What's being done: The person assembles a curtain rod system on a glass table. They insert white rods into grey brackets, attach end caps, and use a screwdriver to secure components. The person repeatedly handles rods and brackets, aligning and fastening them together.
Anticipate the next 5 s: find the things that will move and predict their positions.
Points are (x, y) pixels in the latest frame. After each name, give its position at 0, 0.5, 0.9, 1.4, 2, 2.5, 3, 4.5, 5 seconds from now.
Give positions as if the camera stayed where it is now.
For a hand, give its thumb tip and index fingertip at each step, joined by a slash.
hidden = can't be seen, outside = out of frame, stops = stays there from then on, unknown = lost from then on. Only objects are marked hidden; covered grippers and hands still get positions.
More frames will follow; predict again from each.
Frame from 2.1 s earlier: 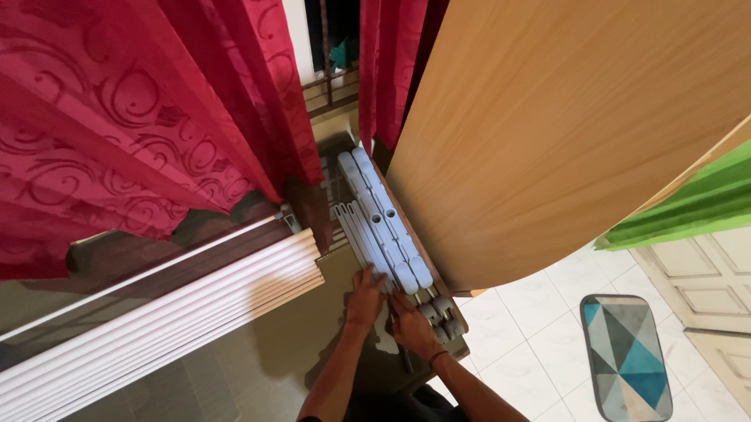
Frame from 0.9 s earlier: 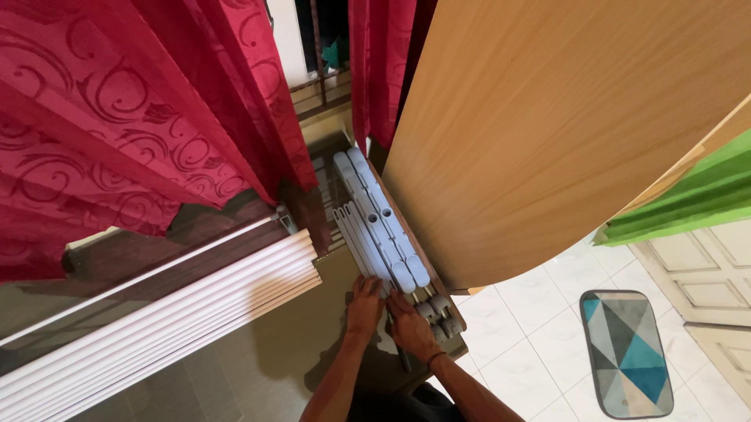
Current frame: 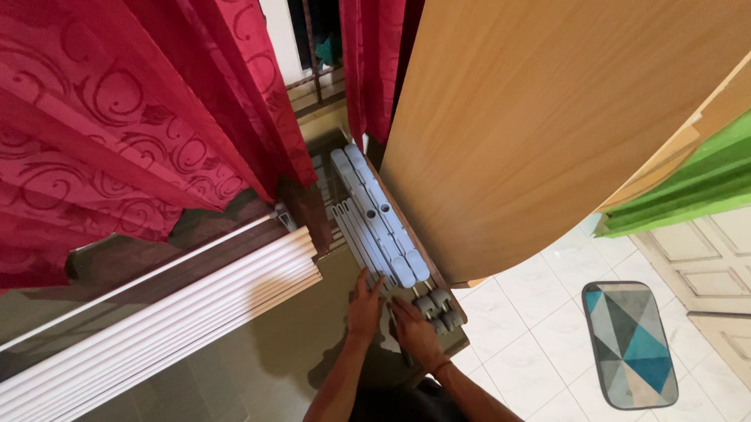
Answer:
thin white rod: (133, 281) (133, 281) (133, 281) (133, 281) (133, 281) (133, 281) (133, 281) (130, 321) (170, 390)
grey triangular bracket: (284, 217) (284, 217) (284, 217) (284, 217) (284, 217) (284, 217) (284, 217) (295, 237) (325, 309)
left hand: (381, 301)/(382, 279) (378, 297)/(377, 280) (370, 315)/(366, 298) (359, 333)/(361, 320) (320, 386)/(318, 373) (242, 403)/(238, 393) (155, 373)/(153, 365) (85, 346)/(102, 345) (122, 411)/(135, 400)
right hand: (398, 321)/(392, 303) (396, 347)/(398, 330) (397, 349)/(397, 333) (383, 360)/(378, 346) (354, 379)/(345, 367) (277, 393)/(270, 382) (202, 360)/(199, 351) (194, 289)/(195, 290) (226, 361)/(226, 356)

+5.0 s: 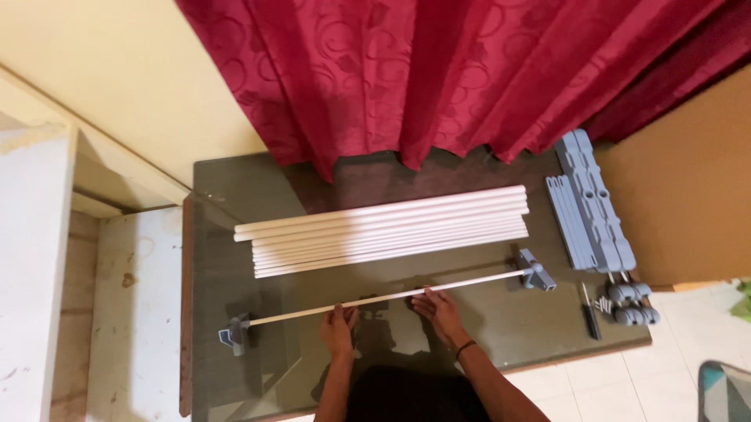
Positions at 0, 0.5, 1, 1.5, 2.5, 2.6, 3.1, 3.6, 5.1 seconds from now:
thin white rod: (390, 297) (387, 294) (393, 297) (391, 300) (388, 302) (387, 303) (391, 305) (392, 308) (398, 309)
grey triangular bracket: (535, 271) (537, 278) (528, 273) (532, 278) (543, 280) (546, 280) (546, 273) (542, 265) (557, 240)
grey triangular bracket: (235, 334) (234, 325) (258, 328) (260, 331) (265, 321) (265, 317) (271, 312) (274, 317) (262, 330)
left hand: (336, 303)/(341, 300) (341, 299)/(347, 299) (489, 285)/(488, 272) (523, 282)/(518, 275) (517, 286)/(517, 279) (511, 287)/(514, 278) (506, 292)/(512, 281) (507, 293)/(514, 283) (467, 305)/(467, 297)
right hand: (429, 290)/(423, 288) (485, 295)/(488, 293) (525, 284)/(546, 270) (530, 286)/(537, 271) (556, 278)/(561, 276) (558, 277)/(569, 272) (553, 289)/(561, 267) (562, 273)/(572, 263) (497, 308)/(500, 295)

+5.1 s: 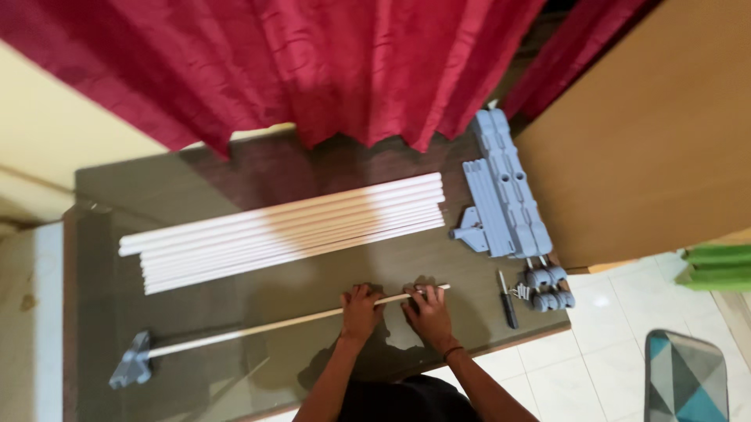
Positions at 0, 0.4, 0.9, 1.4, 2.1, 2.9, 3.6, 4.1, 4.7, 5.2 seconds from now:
thin white rod: (300, 319) (334, 316) (330, 322) (317, 327) (322, 313) (335, 305) stops
grey triangular bracket: (133, 362) (161, 361) (164, 365) (142, 370) (185, 367) (180, 334) (183, 349) stops
black-handled screwdriver: (507, 301) (507, 301) (507, 301) (507, 301) (507, 301) (507, 301) (507, 301) (507, 301) (476, 320) (402, 345)
left hand: (382, 304)/(382, 297) (293, 329)/(296, 318) (242, 360)/(242, 346) (161, 365)/(166, 341) (192, 334)/(201, 339) (187, 331)/(173, 328) (420, 375)/(431, 346) (470, 335)/(485, 305) (452, 341)/(467, 324) (364, 351)/(371, 340)
right hand: (407, 307)/(409, 293) (428, 295)/(430, 285) (296, 334)/(292, 318) (208, 353)/(212, 340) (224, 344)/(220, 343) (284, 347)/(280, 329) (433, 358)/(435, 342) (478, 341)/(489, 313) (468, 334)/(475, 326) (401, 354)/(412, 342)

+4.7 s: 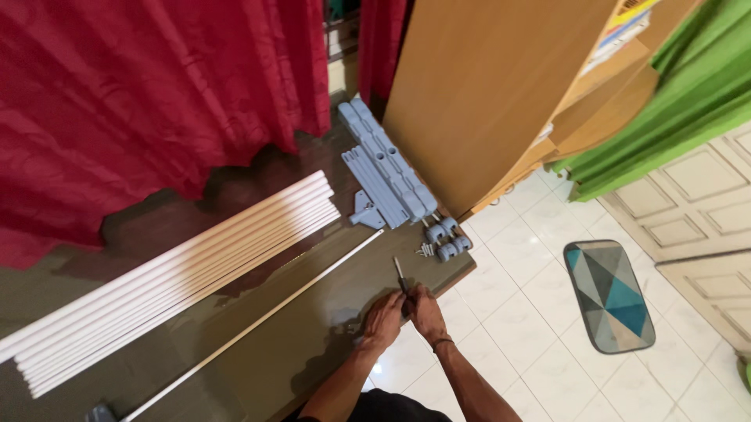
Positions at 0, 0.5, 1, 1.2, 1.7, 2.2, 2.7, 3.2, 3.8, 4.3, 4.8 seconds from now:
grey triangular bracket: (102, 415) (102, 415) (102, 415) outside outside outside outside outside outside stops
black-handled screwdriver: (404, 285) (343, 335) (229, 399) outside outside outside outside outside outside outside outside
left hand: (396, 314)/(403, 293) (315, 358)/(318, 345) outside outside outside/(128, 402) outside/(128, 403) outside/(128, 403) outside/(132, 401) (169, 421)/(140, 397) stops
right hand: (408, 302)/(412, 293) (352, 346)/(359, 331) (250, 387)/(253, 372) (198, 414)/(201, 398) outside/(160, 405) (157, 413)/(164, 396) outside/(130, 414) outside outside outside/(96, 417) outside/(111, 414)

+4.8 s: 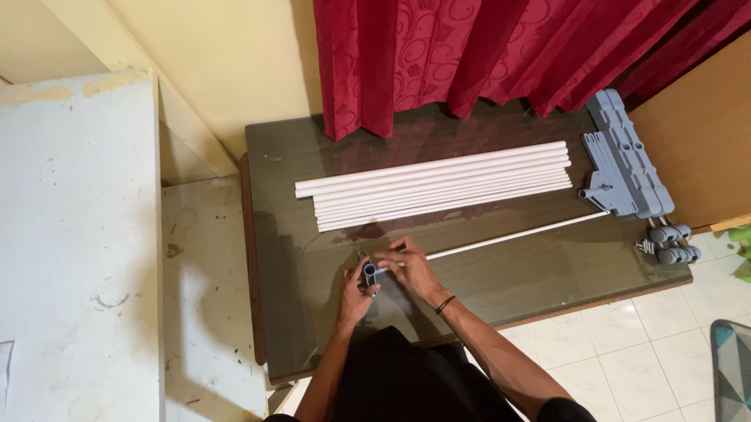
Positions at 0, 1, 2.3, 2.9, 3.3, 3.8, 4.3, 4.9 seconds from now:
thin white rod: (495, 240) (495, 240) (495, 240) (495, 240) (495, 240) (495, 240) (494, 240) (509, 248)
black-handled screwdriver: (386, 260) (392, 258) (391, 257) (387, 258) (391, 254) (407, 235) (394, 244) (394, 244)
right hand: (384, 265)/(375, 254) (388, 262)/(386, 238) (384, 263)/(375, 246) (386, 267)/(381, 246) (396, 256)/(390, 240) (422, 234)/(423, 229) (400, 270)/(395, 263) (404, 268)/(397, 265)

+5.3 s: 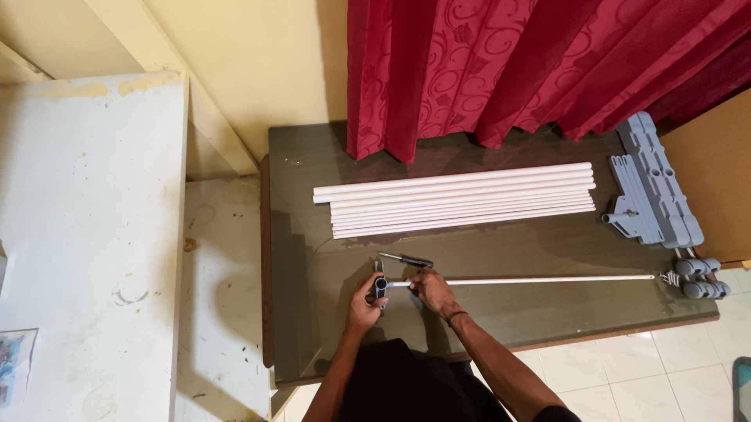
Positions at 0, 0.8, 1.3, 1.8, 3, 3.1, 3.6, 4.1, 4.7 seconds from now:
grey triangular bracket: (380, 285) (370, 287) (359, 284) (359, 282) (364, 274) (364, 274) (364, 274) (364, 274) hidden
left hand: (385, 301)/(380, 274) (376, 300)/(364, 271) (367, 295)/(345, 278) (365, 295)/(345, 279) (418, 298)/(421, 290) (431, 302)/(434, 293) (484, 320)/(488, 311) (532, 314)/(531, 306) (585, 291)/(585, 285)
right hand: (414, 286)/(409, 282) (418, 291)/(413, 286) (418, 294)/(415, 289) (432, 296)/(430, 284) (441, 291)/(446, 287) (459, 298)/(465, 295) (552, 335)/(552, 337) (614, 343)/(613, 345) (638, 303)/(636, 303)

